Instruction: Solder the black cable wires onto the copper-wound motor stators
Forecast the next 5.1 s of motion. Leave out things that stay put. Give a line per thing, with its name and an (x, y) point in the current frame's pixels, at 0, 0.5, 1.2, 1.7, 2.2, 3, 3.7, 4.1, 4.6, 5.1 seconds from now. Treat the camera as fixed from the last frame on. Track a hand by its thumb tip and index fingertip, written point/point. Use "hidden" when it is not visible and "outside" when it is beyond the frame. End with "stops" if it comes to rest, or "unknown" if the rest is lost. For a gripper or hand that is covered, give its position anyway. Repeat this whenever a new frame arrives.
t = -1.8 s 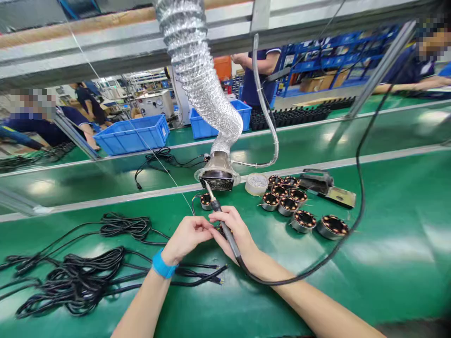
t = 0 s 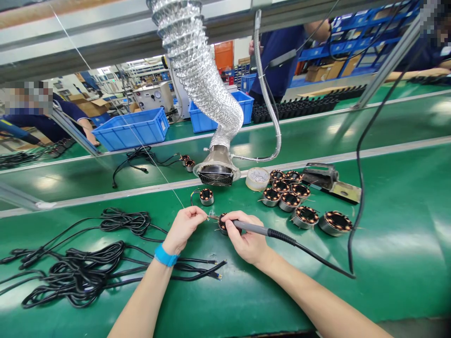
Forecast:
gray soldering iron: (247, 226) (252, 223) (252, 224) (227, 226) (225, 226) (258, 224) (261, 225) (261, 225) (252, 226) (223, 229)
right hand: (227, 220)/(223, 222) (232, 216)/(227, 218) (231, 216)/(225, 218) (219, 222)/(209, 210) (220, 225)/(208, 214) (237, 218)/(231, 225) (239, 217)/(232, 223) (240, 217)/(233, 224) (232, 216)/(224, 216) (218, 228)/(204, 215)

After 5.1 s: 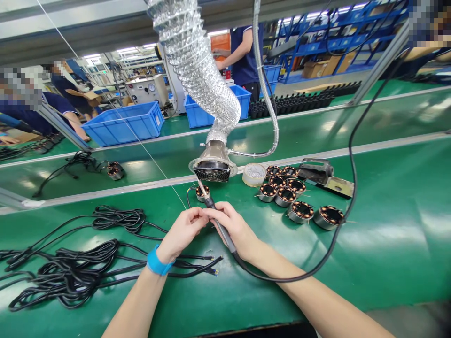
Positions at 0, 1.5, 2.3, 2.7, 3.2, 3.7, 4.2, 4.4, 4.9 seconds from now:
gray soldering iron: (219, 225) (228, 223) (230, 222) (230, 223) (265, 237) (257, 239) (263, 239) stops
right hand: (214, 224)/(201, 211) (221, 218)/(212, 207) (224, 227)/(214, 207) (225, 224)/(215, 207) (239, 222)/(233, 229) (234, 226)/(227, 234) (239, 224)/(232, 233) (241, 224)/(233, 232) (241, 223)/(234, 230)

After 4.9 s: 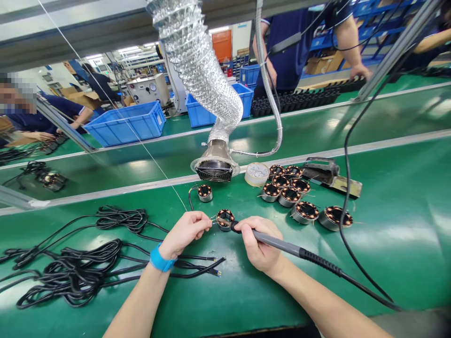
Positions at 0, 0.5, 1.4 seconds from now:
thin silver solder wire: (161, 171) (149, 165) (153, 162)

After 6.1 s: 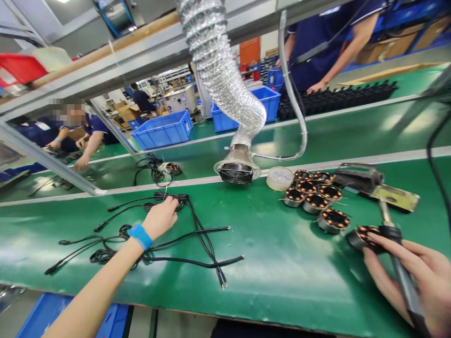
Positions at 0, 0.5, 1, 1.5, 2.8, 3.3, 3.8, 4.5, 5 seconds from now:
gray soldering iron: (400, 268) (382, 293) (282, 248) (279, 239) (282, 222) stops
thin silver solder wire: (163, 163) (163, 163) (163, 163) (163, 163) (199, 167) (202, 167) (200, 162) (211, 163) (211, 163)
copper-wound motor stator: (366, 239) (342, 250) (267, 236) (266, 233) (270, 218) stops
bundled black cable: (168, 201) (168, 201) (168, 202) (168, 204) (176, 200) stops
left hand: (175, 214)/(177, 211) (207, 260)/(204, 268) (229, 242)/(223, 242) (235, 228)/(229, 228) (259, 208)/(254, 213) (256, 210)/(254, 215) (251, 203)/(249, 215) (251, 226)/(246, 232) (255, 238)/(252, 238)
right hand: (363, 252)/(374, 228) (345, 263)/(344, 246) (273, 243)/(260, 234) (263, 238)/(265, 221) (268, 226)/(265, 210) (268, 229)/(264, 210) (266, 227)/(264, 210) (272, 226)/(268, 208) (267, 227)/(268, 208)

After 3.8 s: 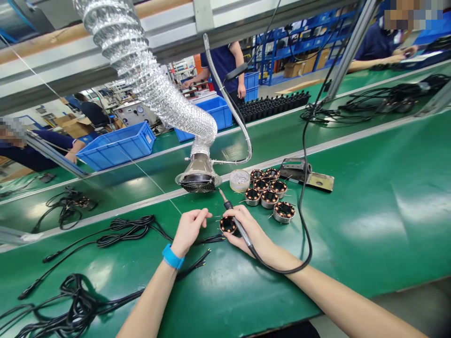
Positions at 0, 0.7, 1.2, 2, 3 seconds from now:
thin silver solder wire: (153, 179) (164, 179) stops
left hand: (212, 212)/(214, 224) (217, 235)/(213, 241) (222, 246)/(219, 247) (222, 227)/(220, 229) (222, 227)/(219, 230)

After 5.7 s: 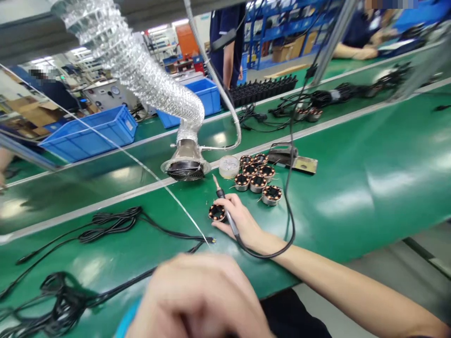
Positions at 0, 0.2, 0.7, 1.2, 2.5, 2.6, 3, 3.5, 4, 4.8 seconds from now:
gray soldering iron: (229, 216) (228, 216) (227, 213) (218, 214) (207, 221) (210, 216) (212, 212) (236, 207) (233, 208) (236, 208)
thin silver solder wire: hidden (148, 165) (143, 176) (137, 175) (127, 174) (124, 175) (133, 174) stops
copper-wound motor stator: (217, 213) (215, 213) (214, 212) (205, 216) hidden hidden (200, 217) (204, 216) stops
right hand: (216, 223)/(214, 205) (218, 222)/(213, 205) (214, 221)/(211, 205) (205, 222)/(198, 205) (197, 221)/(187, 212) (200, 216)/(193, 205) (204, 208)/(196, 198) (218, 200)/(211, 206) stops

